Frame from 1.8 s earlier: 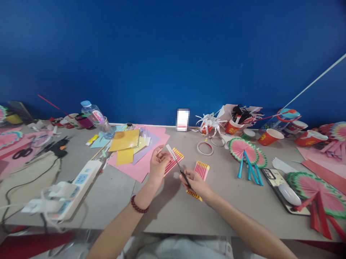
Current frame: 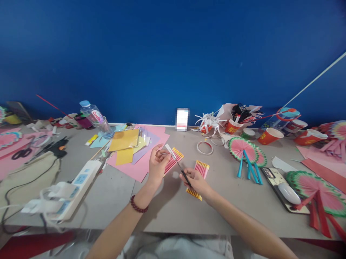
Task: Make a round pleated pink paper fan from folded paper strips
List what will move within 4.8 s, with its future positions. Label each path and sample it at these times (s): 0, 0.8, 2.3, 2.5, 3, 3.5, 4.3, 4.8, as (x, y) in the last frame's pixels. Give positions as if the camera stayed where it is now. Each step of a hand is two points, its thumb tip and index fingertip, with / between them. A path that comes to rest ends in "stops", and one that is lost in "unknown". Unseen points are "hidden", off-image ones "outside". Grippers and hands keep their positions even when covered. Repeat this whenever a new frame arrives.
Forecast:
white tape piece: (170, 150) (169, 150) (168, 152) (168, 152) (167, 151) (167, 149) (170, 151) (175, 155)
left hand: (170, 154)/(162, 145) (171, 154)/(163, 145) (168, 153)/(163, 146) (168, 153)/(163, 146) (165, 151)/(160, 144) (166, 151)/(161, 143) (169, 154)/(165, 145) (175, 157)/(170, 150)
right hand: (178, 175)/(185, 178) (177, 176)/(186, 179) (178, 176)/(183, 182) (178, 175)/(182, 181) (185, 175)/(187, 178) (181, 178)/(185, 182) (182, 176)/(186, 180) (180, 174)/(184, 177)

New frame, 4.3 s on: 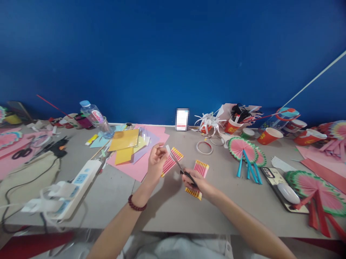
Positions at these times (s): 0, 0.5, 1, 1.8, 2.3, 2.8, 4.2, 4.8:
white tape piece: (169, 151) (175, 155) (177, 157) stops
left hand: (168, 153)/(164, 145) (175, 157)/(170, 149) (178, 159)/(173, 155) (176, 158)/(175, 158) (177, 159)/(175, 158) (177, 158)/(169, 153) stops

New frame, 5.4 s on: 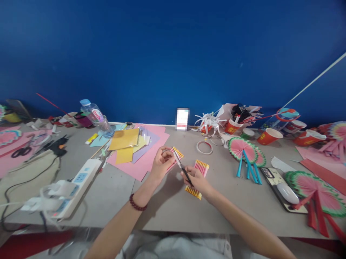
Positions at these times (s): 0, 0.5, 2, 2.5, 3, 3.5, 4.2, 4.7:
black-handled scissors: (183, 170) (190, 150) (183, 145) stops
pleated pink paper strip with yellow ends: (174, 159) (174, 159) (174, 159) (174, 159) (173, 155) (173, 147) (183, 154) (184, 152)
white tape piece: (176, 157) (172, 156) (176, 155) (186, 148) (190, 145) (183, 141) (179, 149) (182, 145)
left hand: (176, 157)/(170, 151) (172, 154)/(167, 148) (176, 157)/(173, 149) (178, 164)/(175, 150) (178, 155)/(175, 155) (180, 136)/(180, 136) (183, 143)/(182, 144) (185, 142)/(183, 142)
right hand: (180, 171)/(185, 175) (193, 156)/(197, 156) (177, 156)/(177, 157) (187, 147)/(188, 148) (193, 142)/(193, 143) (186, 138)/(188, 138) (180, 151)/(180, 150) (184, 145)/(185, 146)

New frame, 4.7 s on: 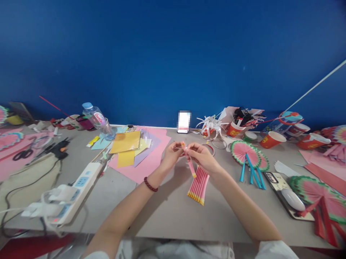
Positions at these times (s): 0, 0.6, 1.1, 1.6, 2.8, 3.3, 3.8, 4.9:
pleated pink paper strip with yellow ends: (189, 160) (192, 159) (194, 158) (196, 160) (196, 159) (195, 158) (195, 157) (195, 159)
left hand: (188, 147)/(185, 146) (188, 145)/(188, 146) (189, 145)/(190, 146) (190, 147)/(192, 148) (185, 143)/(188, 147) (186, 143)/(187, 146) (186, 143)/(189, 147) (185, 142)/(187, 144)
right hand: (187, 150)/(188, 151) (187, 147)/(189, 149) (189, 146)/(189, 148) (189, 147)/(190, 150) (189, 149)/(191, 143) (189, 149)/(192, 147) (189, 149)/(192, 148) (192, 151)/(188, 148)

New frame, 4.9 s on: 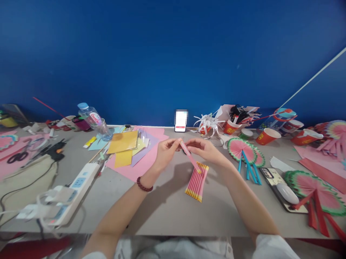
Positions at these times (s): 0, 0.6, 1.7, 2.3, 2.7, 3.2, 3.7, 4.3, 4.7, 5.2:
pleated pink paper strip with yellow ends: (191, 157) (190, 159) (190, 160) (190, 161) (190, 157) (188, 151) (192, 142) (181, 140) (179, 148) (178, 149)
left hand: (181, 139)/(183, 142) (185, 144)/(187, 146) (184, 143)/(186, 146) (185, 143)/(186, 146) (181, 140)/(183, 143) (183, 140)/(185, 140) (191, 157)/(190, 153) (174, 142)/(176, 141) (174, 144)/(177, 142) (173, 138)/(171, 138)
right hand: (188, 149)/(184, 146) (186, 147)/(186, 148) (185, 146)/(186, 149) (184, 145)/(186, 148) (185, 146)/(183, 146) (184, 147)/(183, 149) (190, 139)/(190, 140) (193, 138)/(194, 130) (183, 151)/(182, 152) (178, 150)/(177, 151)

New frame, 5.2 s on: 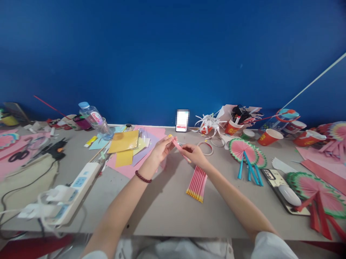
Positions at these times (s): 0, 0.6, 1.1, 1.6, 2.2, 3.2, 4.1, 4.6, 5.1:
narrow white tape piece: hidden (178, 142) (184, 134) (178, 139) (178, 138) hidden hidden hidden hidden
right hand: (180, 150)/(179, 152) (180, 142)/(179, 144) (184, 134)/(185, 136) (178, 139)/(179, 143) (179, 139)/(181, 143) (180, 139)/(183, 143) (178, 144)/(181, 139) (178, 144)/(179, 140) (181, 142)/(177, 142)

